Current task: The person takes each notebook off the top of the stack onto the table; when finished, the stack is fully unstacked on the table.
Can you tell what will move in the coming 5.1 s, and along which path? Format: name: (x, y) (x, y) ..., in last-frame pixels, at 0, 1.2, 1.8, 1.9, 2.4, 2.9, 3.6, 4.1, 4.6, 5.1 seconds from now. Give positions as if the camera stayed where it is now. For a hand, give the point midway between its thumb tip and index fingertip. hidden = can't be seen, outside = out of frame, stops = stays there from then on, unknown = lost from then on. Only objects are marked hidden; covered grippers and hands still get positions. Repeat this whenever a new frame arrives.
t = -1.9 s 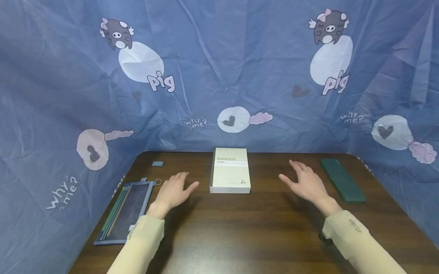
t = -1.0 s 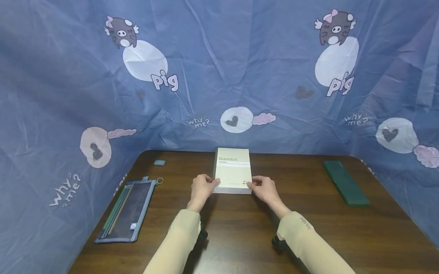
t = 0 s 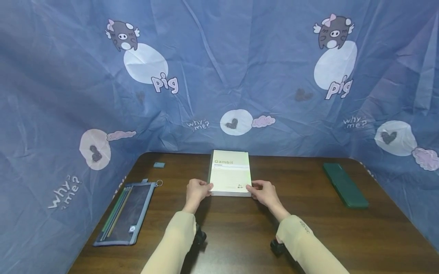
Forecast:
beige Gambit notebook with gray spine: (230, 170) (192, 170) (191, 174) stops
green Gambit notebook: hidden (232, 170) (232, 170) (232, 170) (232, 170) (232, 170) (232, 170) (232, 170) (233, 171) (244, 171)
left hand: (208, 183) (172, 182) (170, 185) (170, 185) (170, 185) (186, 177) (211, 180) stops
right hand: (245, 183) (245, 183) (245, 183) (245, 183) (245, 183) (245, 183) (245, 183) (243, 182) (245, 184) (255, 183)

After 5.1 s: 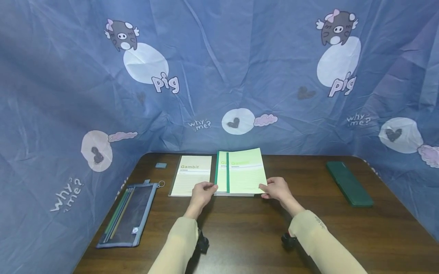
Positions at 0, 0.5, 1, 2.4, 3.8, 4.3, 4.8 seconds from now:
green Gambit notebook: (246, 170) (265, 170) (273, 174) stops
green Gambit notebook: (224, 170) (224, 170) (224, 170) (224, 170) (224, 170) (234, 171) (238, 171)
right hand: (258, 183) (277, 182) (285, 186) (286, 185) (244, 186) (246, 186) (253, 184)

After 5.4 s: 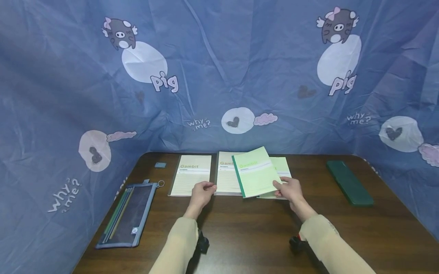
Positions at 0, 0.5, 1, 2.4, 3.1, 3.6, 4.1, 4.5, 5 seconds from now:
green Gambit notebook: (257, 172) (286, 172) (307, 176) (314, 181) stops
right hand: (271, 178) (301, 180) (321, 185) (332, 191) (333, 191) (332, 198) (328, 201) stops

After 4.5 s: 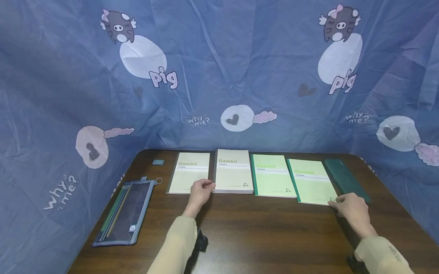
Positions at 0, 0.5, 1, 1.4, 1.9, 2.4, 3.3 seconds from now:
beige Gambit notebook with gray spine: (233, 169) (233, 169) (233, 169) (233, 169) (233, 170) (236, 170) (268, 186)
right hand: (326, 198) (323, 199) (277, 181) (248, 182) (244, 186) (247, 184) (283, 198)

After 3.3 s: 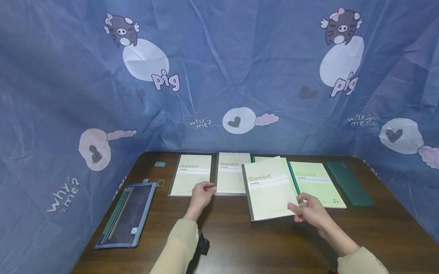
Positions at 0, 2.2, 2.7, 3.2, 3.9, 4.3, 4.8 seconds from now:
beige Gambit notebook with gray spine: (270, 188) hidden (344, 242) stops

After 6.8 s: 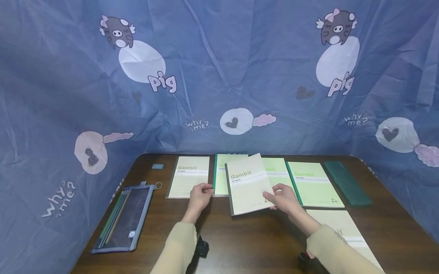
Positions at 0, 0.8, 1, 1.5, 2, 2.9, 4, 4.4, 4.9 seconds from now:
beige Gambit notebook with gray spine: (249, 183) (281, 219) (288, 233) (287, 239) stops
right hand: (264, 190) (294, 229) (302, 243) (303, 254) (307, 253) (308, 254) (254, 193) (246, 183) (243, 186)

